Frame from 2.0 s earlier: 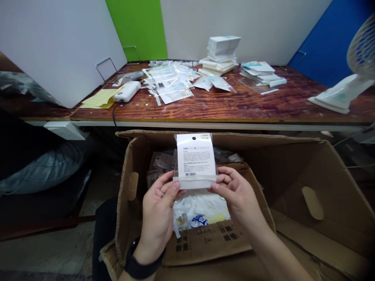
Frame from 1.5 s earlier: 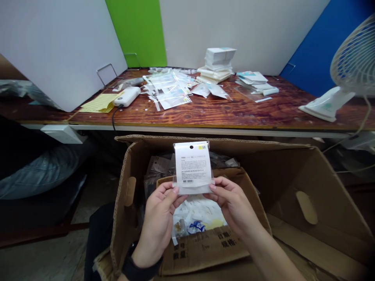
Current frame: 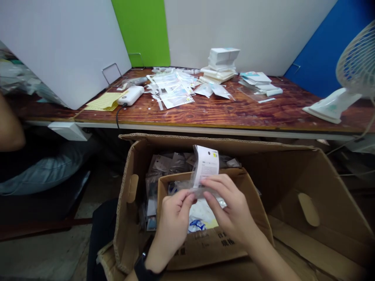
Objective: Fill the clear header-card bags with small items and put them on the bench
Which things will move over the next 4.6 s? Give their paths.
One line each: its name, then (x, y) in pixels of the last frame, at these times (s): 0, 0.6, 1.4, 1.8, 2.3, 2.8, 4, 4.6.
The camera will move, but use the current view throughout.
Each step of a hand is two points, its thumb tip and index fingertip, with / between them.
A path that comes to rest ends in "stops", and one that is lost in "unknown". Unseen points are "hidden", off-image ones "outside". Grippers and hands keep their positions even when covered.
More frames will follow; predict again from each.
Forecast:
clear bag with white header card: (206, 168) (210, 174) (207, 175) (205, 176) (207, 174) (209, 177) (207, 176) (188, 167)
left hand: (194, 194)/(202, 196) (195, 203)/(204, 208) (194, 199)/(201, 207) (193, 197)/(202, 199) (195, 196)/(203, 200) (194, 203)/(201, 212) (198, 197)/(203, 203) (178, 189)/(182, 185)
right hand: (209, 193)/(202, 183) (202, 200)/(197, 203) (202, 200)/(194, 201) (198, 204)/(190, 205) (200, 201)/(192, 204) (203, 203)/(199, 209) (213, 188)/(214, 187) (225, 181)/(221, 181)

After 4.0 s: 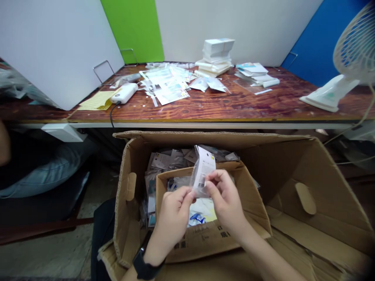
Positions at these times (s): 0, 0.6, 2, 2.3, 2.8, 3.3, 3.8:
clear bag with white header card: (203, 170) (183, 163) (192, 163) (193, 164) (190, 169) (194, 171) (199, 178)
left hand: (195, 192)/(200, 197) (174, 184)/(178, 181) (181, 183)/(186, 179) (179, 184)/(185, 177) (181, 176)/(184, 166) (186, 179)/(190, 169) (177, 181)/(188, 172)
right hand: (209, 181)/(210, 180) (222, 175)/(219, 175) (213, 180)/(216, 186) (214, 179)/(219, 186) (208, 182)/(212, 175) (209, 180)/(208, 184) (218, 180)/(209, 182)

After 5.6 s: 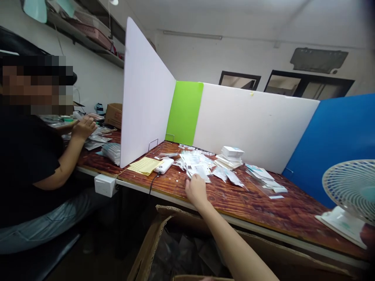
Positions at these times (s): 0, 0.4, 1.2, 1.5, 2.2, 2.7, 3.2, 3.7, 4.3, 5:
clear bag with white header card: (200, 172) outside outside outside outside outside outside outside outside outside
right hand: (189, 180)/(189, 177) (259, 262)/(257, 264) outside outside outside outside outside unknown

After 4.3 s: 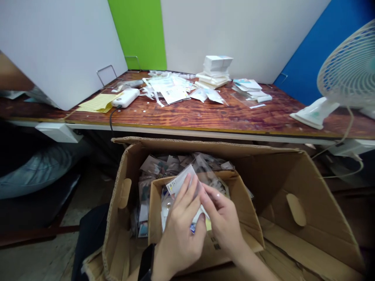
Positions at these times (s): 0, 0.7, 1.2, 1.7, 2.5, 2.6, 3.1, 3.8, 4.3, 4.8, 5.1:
clear bag with white header card: (186, 191) (186, 222) (178, 223) (183, 215) (194, 187) (195, 181) (191, 172) stops
left hand: (198, 211)/(205, 186) (179, 184)/(179, 185) (173, 184)/(174, 186) (173, 184)/(174, 185) (178, 191)/(180, 191) (177, 192)/(180, 192) (179, 191)/(181, 190) (175, 186)/(174, 188) (172, 186)/(171, 188) stops
right hand: (200, 197)/(195, 180) (200, 199)/(193, 193) (192, 204)/(185, 198) (202, 192)/(197, 196) (210, 198)/(209, 204) (211, 201)/(210, 207) (209, 193)/(208, 193) (208, 196)/(209, 197) (207, 194)/(208, 195) (207, 190)/(207, 192) (207, 191)/(208, 196)

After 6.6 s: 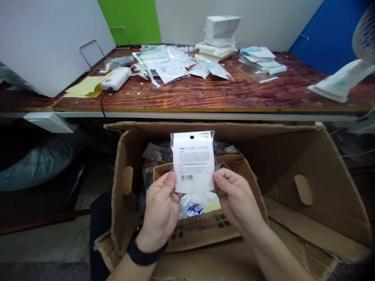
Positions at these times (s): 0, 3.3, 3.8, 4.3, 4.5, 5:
clear bag with white header card: (171, 72) (158, 171) (183, 176) (191, 169) (188, 194) (192, 180)
left hand: (176, 170)/(185, 164) (155, 184)/(149, 161) (182, 185)/(190, 169) (196, 192)/(192, 167) (177, 173)/(176, 162) (179, 174)/(182, 170)

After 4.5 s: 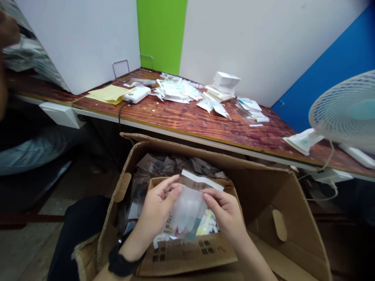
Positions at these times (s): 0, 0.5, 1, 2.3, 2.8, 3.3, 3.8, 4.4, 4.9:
clear bag with white header card: (187, 209) (192, 197) (198, 175) (197, 173) (205, 174) (207, 178) (205, 179) (202, 183) (200, 184)
left hand: (180, 188)/(178, 178) (181, 189)/(183, 187) (179, 196)/(182, 200) (185, 187)/(188, 187) (189, 201)/(195, 196) (189, 205)/(199, 201) (190, 206)/(199, 202) (191, 210)/(198, 214) (190, 211)/(198, 214)
right hand: (205, 194)/(198, 192) (209, 195)/(202, 193) (213, 204)/(210, 202) (210, 188)/(210, 187) (200, 199)/(191, 196) (195, 204)/(193, 207) (196, 204)/(195, 207) (195, 208)/(195, 210) (196, 211)/(199, 215)

